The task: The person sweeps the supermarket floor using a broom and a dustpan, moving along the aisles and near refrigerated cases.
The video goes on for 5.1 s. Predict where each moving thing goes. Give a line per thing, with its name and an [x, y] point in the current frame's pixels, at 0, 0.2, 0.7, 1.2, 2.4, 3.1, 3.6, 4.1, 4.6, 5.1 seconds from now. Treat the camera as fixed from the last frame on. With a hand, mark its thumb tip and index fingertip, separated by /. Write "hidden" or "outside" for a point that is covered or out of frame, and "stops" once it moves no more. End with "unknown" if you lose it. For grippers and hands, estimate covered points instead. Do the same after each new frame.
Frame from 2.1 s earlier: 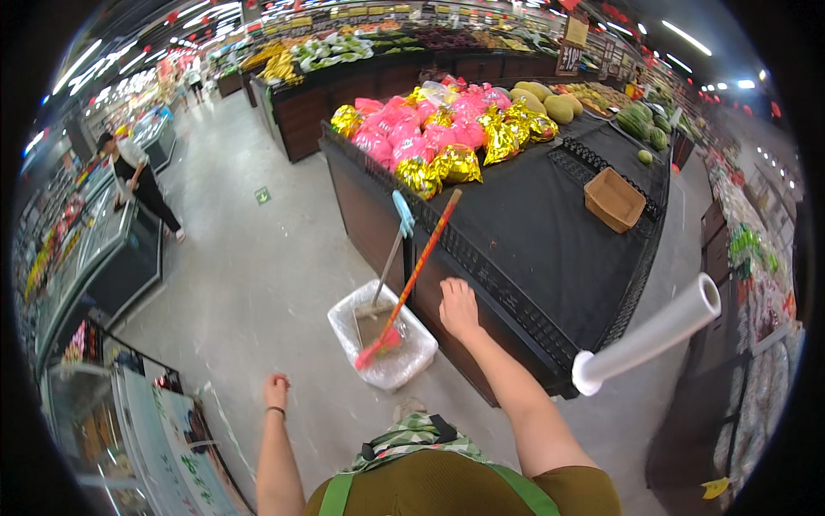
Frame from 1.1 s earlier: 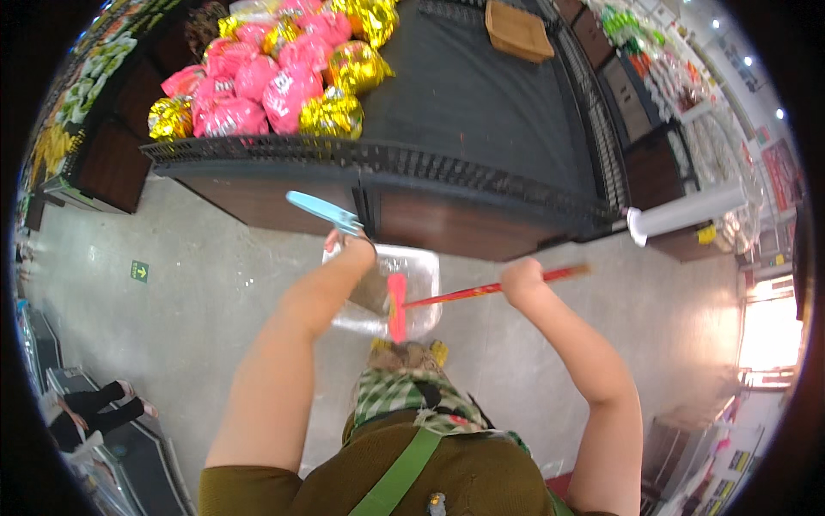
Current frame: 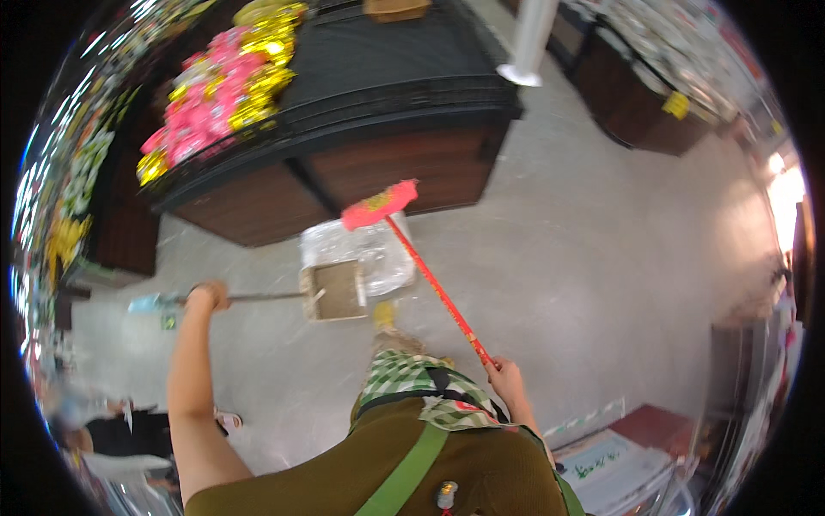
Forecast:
red-handled broom with pink bristles: [416, 258] [492, 259] [599, 344] [634, 398] [724, 277] [744, 237] [746, 224] [751, 212] [749, 183] [749, 170]
metal dustpan with long blue-grip handle: [327, 292] [386, 285] [547, 235] [625, 193] [708, 183] [742, 174] [749, 159] [748, 151] [744, 142] [748, 138]
left hand: [227, 306]/[217, 300] [247, 318]/[238, 318] [435, 288]/[423, 288] [567, 240]/[557, 244] [687, 183]/[687, 186] [725, 169]/[726, 175] [739, 164]/[738, 169] [737, 151]/[737, 155] [736, 146]/[736, 149] [739, 137]/[739, 140]
right hand: [487, 362]/[490, 366] [533, 393]/[529, 396] [586, 361]/[587, 367] [627, 384]/[627, 388] [723, 276]/[723, 275] [743, 239]/[744, 240] [746, 223]/[746, 224] [751, 208]/[751, 208] [753, 188]/[752, 188] [752, 174]/[752, 174]

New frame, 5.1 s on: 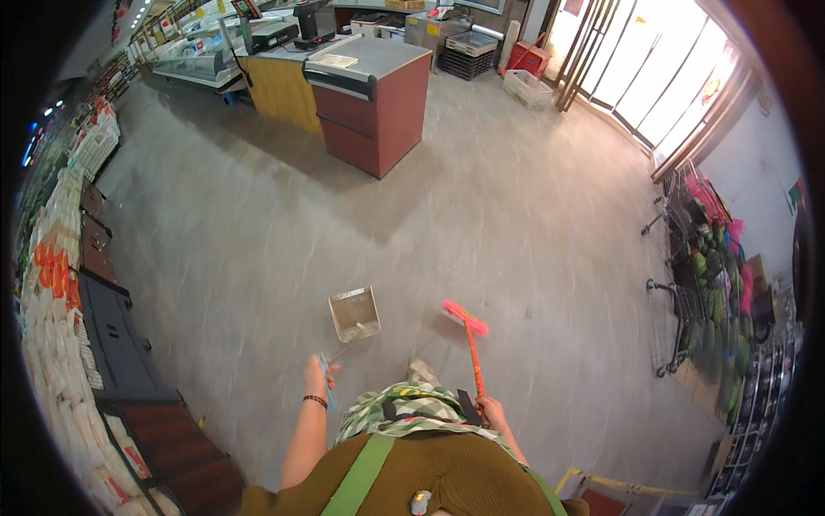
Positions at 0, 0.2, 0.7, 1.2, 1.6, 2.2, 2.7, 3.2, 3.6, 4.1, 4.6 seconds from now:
red-handled broom with pink bristles: [473, 348] [477, 282] [468, 178] [444, 113] [426, 122] [405, 139] [378, 146] [434, 165] [386, 148] [422, 163] [426, 141]
metal dustpan with long blue-grip handle: [355, 319] [366, 273] [362, 215] [373, 162] [375, 157] [371, 162] [370, 183] [373, 183] [376, 180] [388, 189] [400, 168]
left hand: [314, 355]/[328, 361] [320, 314]/[334, 321] [345, 232]/[354, 241] [347, 186]/[358, 191] [356, 177]/[367, 182] [357, 189]/[369, 191] [360, 209]/[372, 213] [357, 207]/[366, 214] [363, 212]/[373, 218] [376, 213]/[385, 220] [380, 187]/[387, 198]
right hand: [478, 399]/[477, 400] [481, 329]/[480, 330] [474, 209]/[474, 210] [444, 129]/[445, 130] [428, 140]/[430, 141] [448, 152]/[443, 151] [410, 158]/[404, 159] [467, 184]/[464, 184] [422, 165]/[419, 165] [455, 186]/[451, 185] [453, 161]/[449, 162]

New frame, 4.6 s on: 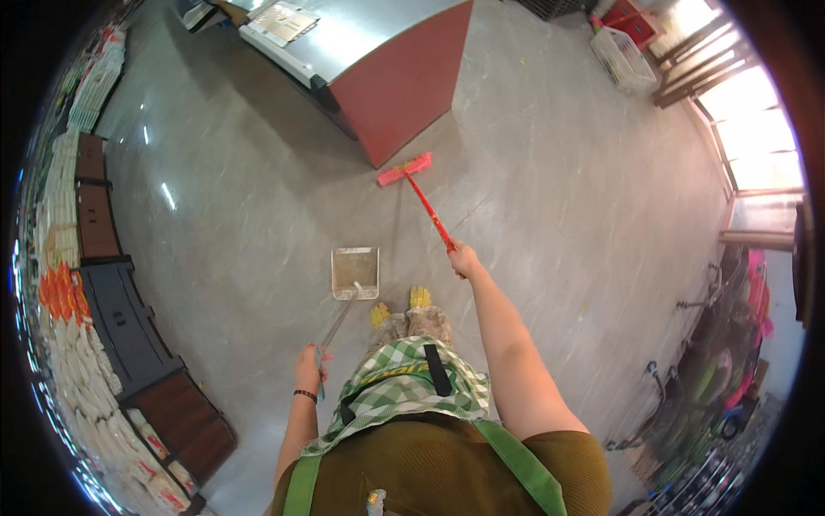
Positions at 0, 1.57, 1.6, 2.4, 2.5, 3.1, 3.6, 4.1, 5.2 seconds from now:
red-handled broom with pink bristles: [421, 197] [424, 275] [425, 276] [478, 337] [458, 332] [456, 333] [445, 278] [592, 246] [648, 114]
metal dustpan with long blue-grip handle: [355, 279] [349, 271] [349, 273] [418, 302] [420, 305] [409, 303] [417, 280] [518, 191] [576, 28]
left hand: [310, 345]/[322, 350] [281, 290]/[281, 297] [281, 290]/[279, 297] [385, 308]/[377, 304] [397, 313]/[388, 307] [391, 293]/[381, 295] [382, 259]/[376, 270] [459, 177]/[456, 194] [542, 17]/[547, 28]
right hand: [451, 254]/[449, 242] [426, 359]/[432, 347] [426, 356]/[431, 344] [429, 370]/[436, 364] [410, 369]/[422, 362] [410, 387]/[420, 378] [421, 397]/[426, 378] [570, 313]/[571, 303] [641, 114]/[644, 113]

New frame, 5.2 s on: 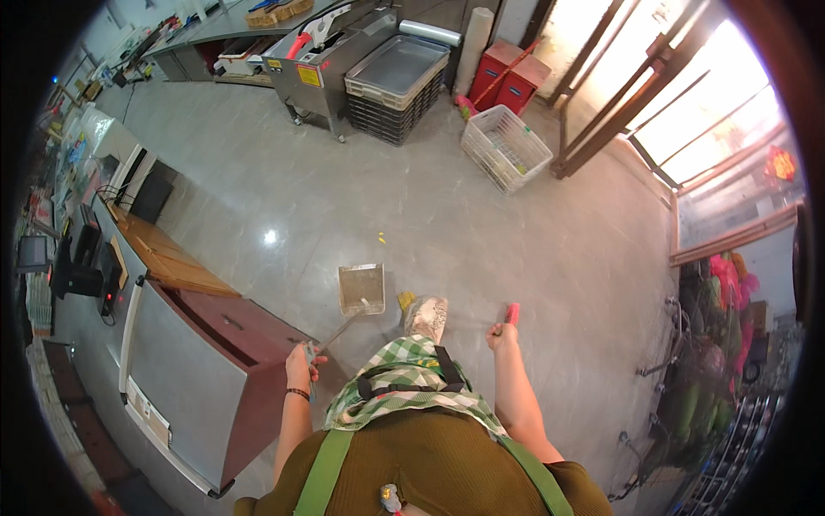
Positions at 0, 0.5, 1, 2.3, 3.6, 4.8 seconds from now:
red-handled broom with pink bristles: [511, 317] [444, 199] [465, 189] [295, 118] [279, 118] [243, 103]
metal dustpan with long blue-grip handle: [361, 295] [327, 228] [299, 216] [210, 160] [207, 137] [192, 129]
left hand: [301, 344]/[315, 351] [280, 287]/[296, 291] [248, 258]/[263, 264] [166, 195]/[176, 198] [159, 177]/[166, 181] [150, 153]/[156, 157]
right hand: [499, 325]/[504, 320] [460, 228]/[462, 230] [445, 207]/[447, 204] [282, 164]/[288, 169] [271, 154]/[270, 162] [251, 117]/[256, 126]

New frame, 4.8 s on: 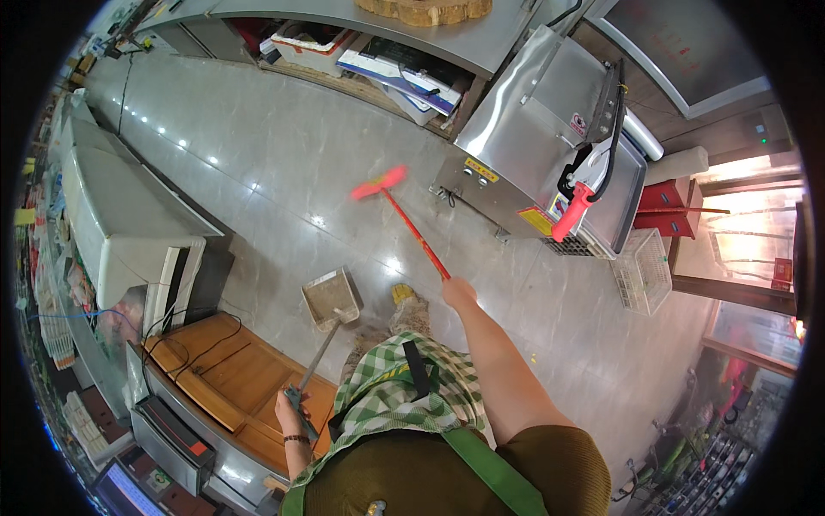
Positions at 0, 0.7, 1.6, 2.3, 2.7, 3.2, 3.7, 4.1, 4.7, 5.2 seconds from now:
red-handled broom with pink bristles: [405, 218] [449, 270] [347, 227] [353, 245] [393, 279] [465, 312] [469, 321] [479, 338] [417, 364] [453, 320]
metal dustpan with long blue-grip handle: [333, 306] [337, 278] [271, 321] [294, 313] [300, 308] [335, 308] [394, 323] [411, 328] [427, 334] [391, 333]
left hand: [279, 390]/[296, 391] [265, 345]/[280, 348] [235, 380]/[249, 383] [243, 380]/[256, 384] [251, 374]/[264, 377] [287, 364]/[291, 371] [365, 351]/[360, 344] [397, 343]/[386, 346] [413, 343]/[404, 346] [356, 337]/[354, 342]
right hand: [444, 279]/[451, 291] [463, 351]/[463, 362] [382, 296]/[390, 302] [386, 316]/[394, 320] [433, 351]/[443, 355] [473, 401]/[475, 411] [444, 387]/[447, 393] [465, 415]/[460, 424] [440, 438]/[435, 453] [432, 389]/[437, 393]

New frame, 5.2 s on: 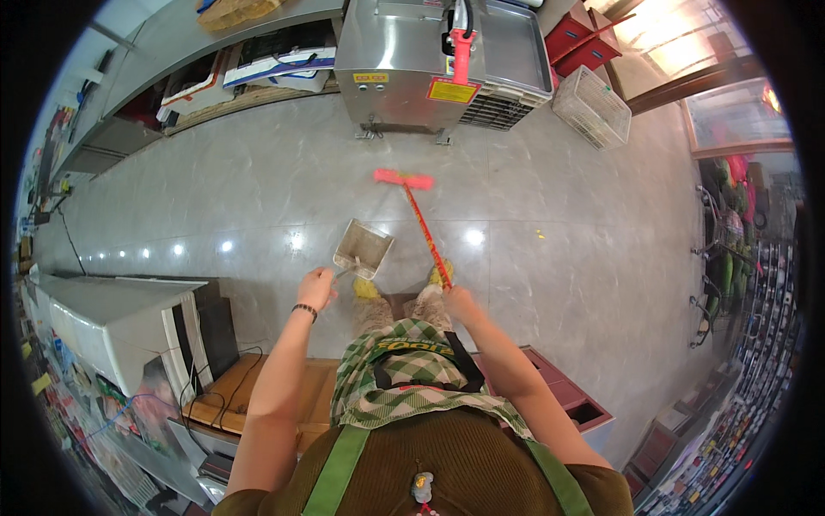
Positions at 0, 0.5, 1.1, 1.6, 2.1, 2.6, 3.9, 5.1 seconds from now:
red-handled broom with pink bristles: [420, 218] [354, 279] [231, 234] [210, 278] [267, 336] [331, 372] [278, 364] [481, 372]
metal dustpan with long blue-grip handle: [361, 253] [311, 269] [228, 306] [216, 367] [338, 371] [403, 354] [416, 357] [595, 325]
left hand: [331, 272]/[334, 281] [301, 294]/[310, 297] [244, 349]/[256, 345] [268, 387]/[272, 375] [380, 346]/[380, 334] [428, 339]/[429, 325] [469, 321]/[457, 311] [624, 280]/[612, 276]
right hand: [440, 293]/[449, 296] [443, 326]/[453, 342] [306, 245]/[313, 249] [225, 224]/[233, 219] [260, 288]/[265, 281] [327, 328]/[320, 327] [290, 338]/[291, 337] [498, 344]/[499, 345]

